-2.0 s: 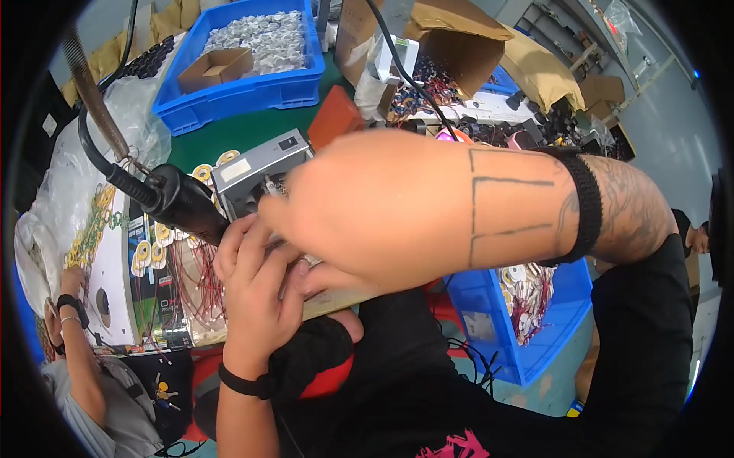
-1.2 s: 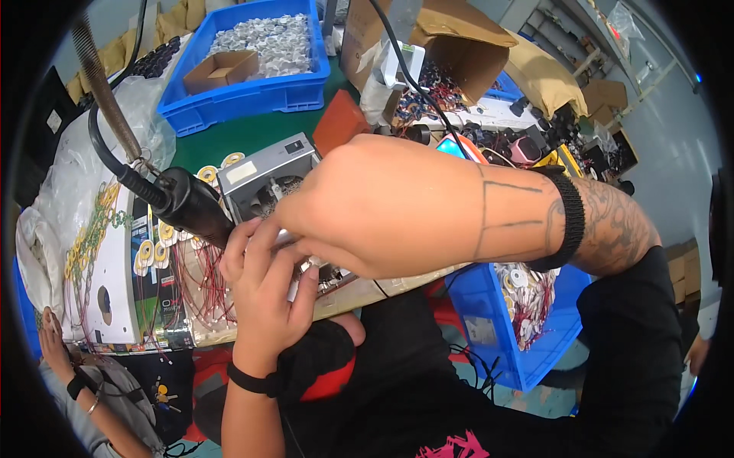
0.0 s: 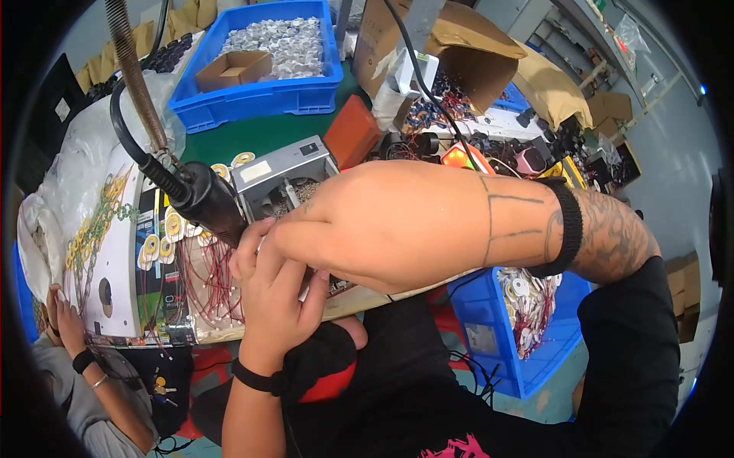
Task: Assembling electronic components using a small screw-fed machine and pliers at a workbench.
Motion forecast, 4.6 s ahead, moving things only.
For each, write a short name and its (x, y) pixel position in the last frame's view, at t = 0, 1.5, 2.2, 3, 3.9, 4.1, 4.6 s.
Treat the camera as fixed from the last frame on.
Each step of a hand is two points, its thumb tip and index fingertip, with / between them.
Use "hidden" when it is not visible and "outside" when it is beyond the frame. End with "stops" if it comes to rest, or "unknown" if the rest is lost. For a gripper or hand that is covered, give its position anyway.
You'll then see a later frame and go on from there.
small black-handled screwdriver: hidden hidden hidden hidden (271, 339) (301, 357) (344, 379)
left hand: (320, 272)/(314, 243) (328, 274)/(318, 244) (327, 271)/(317, 241) (324, 270)/(314, 239) (322, 273)/(312, 234) (316, 291)/(302, 263) (323, 344)/(316, 330)
right hand: (329, 272)/(303, 245) (361, 247)/(359, 230) (369, 246)/(346, 228) (337, 259)/(329, 246) (271, 295)/(262, 236) (334, 289)/(348, 272) (395, 309)/(403, 308)

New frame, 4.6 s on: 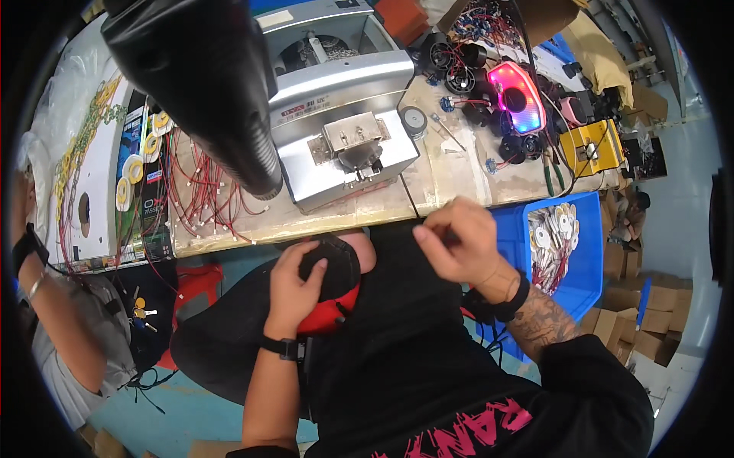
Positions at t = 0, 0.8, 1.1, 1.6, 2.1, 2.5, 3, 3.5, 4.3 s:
left hand: (322, 264)/(316, 246) (334, 282)/(327, 272) (346, 302)/(332, 292) (343, 299)/(335, 292) (342, 302)/(334, 294) (338, 295)/(332, 291) (184, 263)/(204, 254) (167, 182)/(163, 172) (166, 180)/(166, 186)
right hand: (420, 228)/(431, 227) (425, 131)/(427, 118) (394, 140)/(391, 129) (364, 139)/(365, 129) (366, 132)/(368, 126) (370, 130)/(370, 125) (455, 120)/(456, 114) (454, 151)/(451, 150) (462, 153)/(458, 153)

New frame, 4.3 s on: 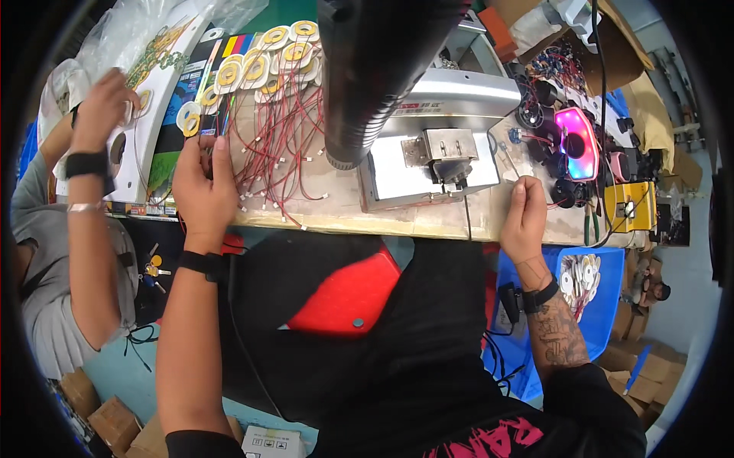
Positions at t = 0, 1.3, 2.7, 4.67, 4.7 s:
left hand: (220, 140)/(217, 146) (216, 139)/(214, 148) (410, 289)/(405, 271) (328, 352)/(318, 358) (327, 348)/(317, 354)
right hand: (519, 185)/(515, 185) (517, 182)/(514, 195) (491, 157)/(479, 147) (373, 352)/(372, 344) (366, 336)/(365, 330)

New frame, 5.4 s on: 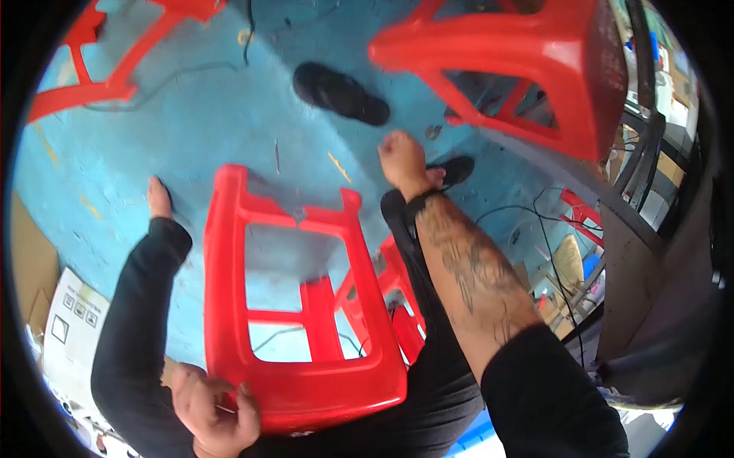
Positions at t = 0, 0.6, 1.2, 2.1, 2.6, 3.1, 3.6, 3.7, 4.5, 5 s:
small black-handled screwdriver: (226, 408) (235, 402) (244, 396) (264, 404) (278, 408) hidden hidden hidden hidden outside
yellow LED ring with red wire: (244, 38) (244, 38) (244, 38) (238, 31) (249, 69) hidden hidden hidden hidden hidden
left hand: (234, 387)/(224, 397) (248, 389)/(238, 383) (258, 379)/(248, 383) (152, 183)/(158, 189) (225, 302)/(211, 292) (273, 378)/(260, 377) (257, 342)/(248, 343) (254, 342)/(246, 345) (280, 307)/(260, 293) outside
right hand: (380, 140)/(384, 138) (368, 114)/(372, 111) (328, 152)/(326, 154) (296, 34)/(298, 30) (316, 104)/(315, 108) (367, 347)/(368, 337) unknown

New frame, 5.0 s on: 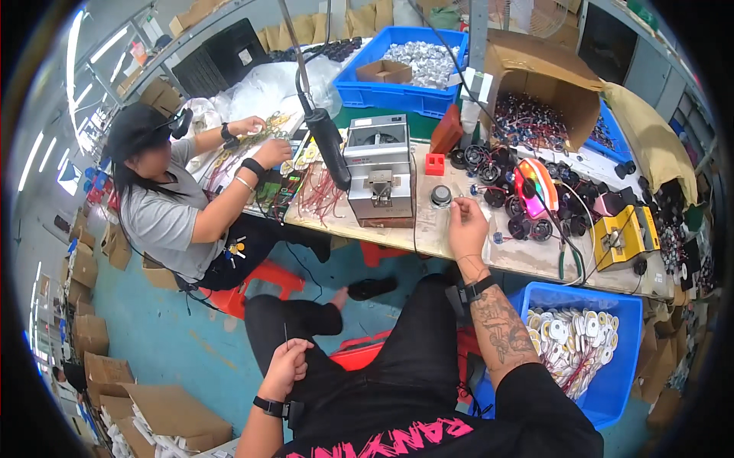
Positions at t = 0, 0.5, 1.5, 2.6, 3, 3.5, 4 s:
small black-handled screwdriver: (286, 338) (364, 320) hidden (353, 270) (354, 247) (355, 200) (363, 198)
left hand: (305, 342)/(309, 348) (365, 331)/(367, 338) (410, 361)/(410, 367) (351, 275)/(342, 279) (300, 246)/(295, 263) (358, 207)/(352, 191) (374, 196)/(368, 198)
right hand: (455, 204)/(456, 202) (446, 210)/(447, 205) (484, 228)/(482, 222) (458, 216)/(460, 212) (446, 219)/(447, 216) stops

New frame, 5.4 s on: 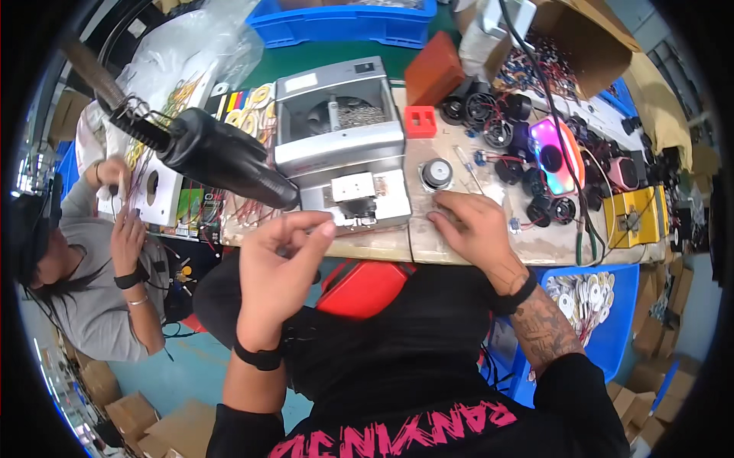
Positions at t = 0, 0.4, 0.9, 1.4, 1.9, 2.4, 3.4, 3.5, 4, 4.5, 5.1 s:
small black-handled screwdriver: hidden (316, 236) (305, 245) (308, 264) (305, 283) (321, 336) (394, 213) (394, 217) (389, 197) (387, 207) (379, 195)
metal feeder guide rail: (359, 215) (360, 221) (356, 222) (359, 233) (361, 239) (357, 280) (348, 311) (353, 300) (351, 286) (341, 284) (344, 287)
left hand: (329, 227)/(329, 220) (345, 223)/(339, 221) (338, 227)/(335, 224) (344, 246)/(341, 240) (351, 266)/(344, 254) (360, 309)/(351, 305) (337, 279)/(334, 268) (347, 271)/(337, 228) (353, 266)/(340, 203) (344, 256)/(336, 202) (351, 266)/(338, 207)
right hand: (435, 213)/(436, 205) (384, 215)/(393, 208) (377, 221)/(388, 211) (378, 239)/(389, 229) (380, 261)/(389, 251) (367, 329)/(370, 309) (420, 225)/(421, 212) (418, 224)/(419, 213) (402, 205)/(405, 196) (398, 211)/(407, 210) (390, 196)/(404, 195)

